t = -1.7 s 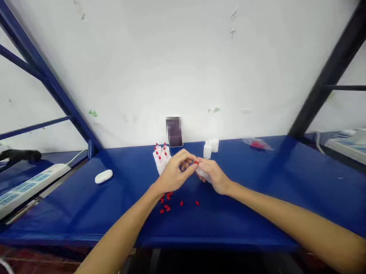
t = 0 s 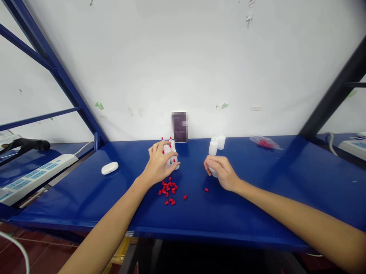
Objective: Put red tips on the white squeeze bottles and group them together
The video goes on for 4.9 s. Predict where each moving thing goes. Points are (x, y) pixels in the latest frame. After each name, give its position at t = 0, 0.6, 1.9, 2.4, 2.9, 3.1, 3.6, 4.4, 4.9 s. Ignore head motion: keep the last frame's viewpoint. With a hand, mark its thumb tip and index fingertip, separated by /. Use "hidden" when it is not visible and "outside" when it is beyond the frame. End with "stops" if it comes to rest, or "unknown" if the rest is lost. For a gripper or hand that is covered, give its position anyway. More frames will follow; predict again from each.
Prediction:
white squeeze bottle: (214, 170) (212, 168) hidden (210, 173) (174, 161) stops
small red tip: (206, 190) hidden hidden (203, 166) (188, 162) (183, 161) (173, 158) stops
small red tip: hidden hidden hidden hidden hidden hidden (169, 178) (197, 168) (204, 168)
left hand: (177, 162)/(177, 157) (206, 175)/(205, 177) (208, 173)/(208, 175) (205, 167)/(204, 167) (178, 156)/(175, 156) (177, 155)/(176, 152) (167, 179)/(170, 180) (194, 172)/(199, 169) (209, 169)/(210, 170)
right hand: (206, 160)/(209, 173) (206, 157)/(208, 168) (200, 173)/(199, 170) (203, 165)/(199, 162) (204, 160)/(201, 161) (204, 161)/(202, 162) (207, 162)/(202, 167) (202, 164)/(203, 181) (206, 162)/(205, 179)

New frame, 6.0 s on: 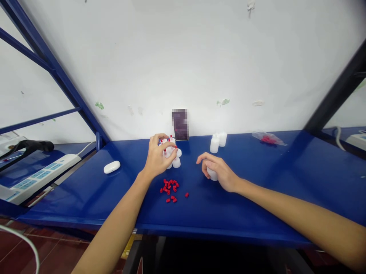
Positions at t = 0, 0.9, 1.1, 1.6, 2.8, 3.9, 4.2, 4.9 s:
white squeeze bottle: (170, 153) (171, 158) (171, 159) (167, 161) (167, 161) hidden hidden hidden
white squeeze bottle: (212, 174) (210, 167) hidden hidden (190, 162) (201, 172) stops
white nozzle cap with red tip: (178, 153) (178, 153) (192, 157) (188, 156) hidden hidden hidden hidden
small red tip: hidden hidden hidden hidden (166, 182) (195, 160) (192, 164) (179, 151)
left hand: (175, 149)/(175, 148) (177, 154)/(180, 153) (179, 154)/(181, 155) (167, 149)/(173, 156) (163, 181)/(169, 180) (196, 162)/(194, 161) (199, 165)/(196, 165) (199, 170)/(200, 169)
right hand: (205, 160)/(199, 165) (200, 167)/(201, 171) (197, 163)/(199, 160) (194, 158)/(194, 158) (188, 149)/(184, 159) (193, 157)/(192, 173) (194, 163)/(194, 176) (194, 166)/(192, 169)

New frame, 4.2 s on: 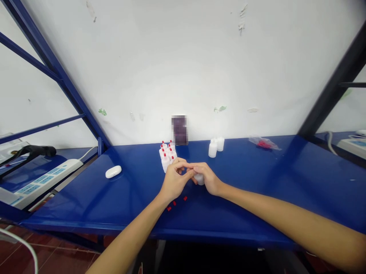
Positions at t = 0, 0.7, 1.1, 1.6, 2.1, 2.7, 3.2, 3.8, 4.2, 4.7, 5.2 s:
white squeeze bottle: (199, 178) (199, 176) (176, 161) (174, 163) stops
small red tip: (185, 199) (185, 199) (185, 199) (185, 199) (185, 199) (185, 199) (185, 199) (192, 181) (196, 169) (197, 170) hidden
small red tip: (192, 168) (179, 156) (172, 150) (173, 153) (173, 153) hidden hidden hidden hidden hidden hidden
left hand: (198, 169)/(195, 170) (198, 175)/(199, 173) (172, 149)/(172, 149) (171, 155)/(172, 150) (174, 155)/(172, 154) (172, 156)/(172, 156) (178, 180)/(178, 184) (193, 196)/(191, 195) (194, 170)/(197, 166) (196, 170)/(197, 166) (198, 174)/(200, 169)
right hand: (193, 167)/(194, 181) (193, 170)/(191, 174) (194, 166)/(188, 167) (194, 171)/(188, 171) (193, 173)/(185, 172) (192, 175)/(185, 170) (188, 179)/(183, 181) (196, 173)/(194, 182) (195, 167)/(188, 167) (195, 167)/(187, 163) (195, 170)/(189, 171)

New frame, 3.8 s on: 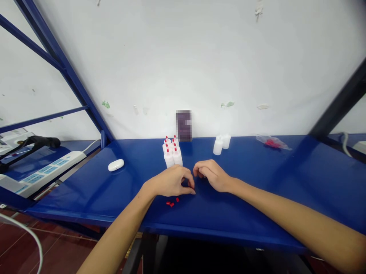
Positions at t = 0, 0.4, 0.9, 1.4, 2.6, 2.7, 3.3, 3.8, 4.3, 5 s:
white nozzle cap: (202, 174) (205, 175) (206, 175) (206, 176) (171, 174) stops
white squeeze bottle: (218, 147) (218, 147) (218, 147) (218, 147) (218, 146) (218, 146) (213, 160) (209, 170) (208, 175) (210, 179)
small red tip: (196, 177) (201, 165) (202, 166) hidden (170, 169) stops
small red tip: hidden hidden hidden hidden hidden hidden hidden (177, 183) (194, 160) (203, 162)
left hand: (196, 193)/(195, 192) (199, 166)/(202, 163) (201, 166)/(202, 163) (202, 170)/(205, 166) (161, 163)/(156, 175) (161, 164)/(152, 177) (171, 178)/(169, 186) (177, 182)/(180, 184) (193, 160)/(194, 153) (212, 164)/(214, 162)
right hand: (200, 169)/(198, 178) (200, 163)/(192, 164) (200, 164)/(192, 158) (200, 167)/(194, 167) (217, 132)/(211, 127) (217, 132)/(212, 128) (210, 148)/(206, 146) (207, 162)/(202, 165) (203, 169)/(201, 172) (209, 159)/(205, 176)

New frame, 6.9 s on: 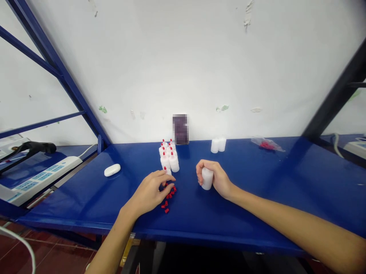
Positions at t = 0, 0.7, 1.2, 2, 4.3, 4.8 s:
small red tip: hidden (190, 177) (203, 170) (202, 173) (164, 165) (164, 165)
left hand: (173, 184)/(176, 183) (188, 178)/(191, 177) (201, 173)/(205, 173) (201, 176)/(206, 177) unknown
right hand: (203, 164)/(199, 174) (202, 167)/(201, 182) (202, 167)/(203, 188) (200, 171)/(202, 189) (201, 169)/(196, 172) (199, 170)/(196, 173)

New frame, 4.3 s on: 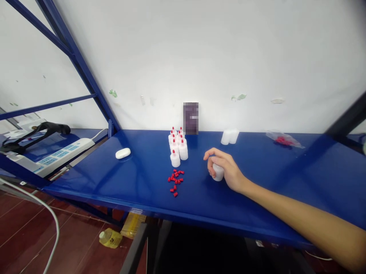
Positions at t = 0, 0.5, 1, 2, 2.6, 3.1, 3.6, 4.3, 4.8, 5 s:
white nozzle cap: hidden hidden hidden hidden hidden hidden (217, 165) (217, 168) (190, 161) (188, 161)
small red tip: hidden hidden hidden hidden (214, 162) (215, 161) (215, 160) (198, 158) (188, 157) (187, 158)
right hand: (211, 157)/(206, 161) (210, 158)/(206, 161) (209, 159)/(206, 163) (209, 160)/(206, 168) (214, 158)/(205, 163) (210, 159)/(207, 159) (214, 156)/(206, 155) (212, 161)/(204, 158) (212, 154)/(206, 150) (211, 156)/(205, 153)

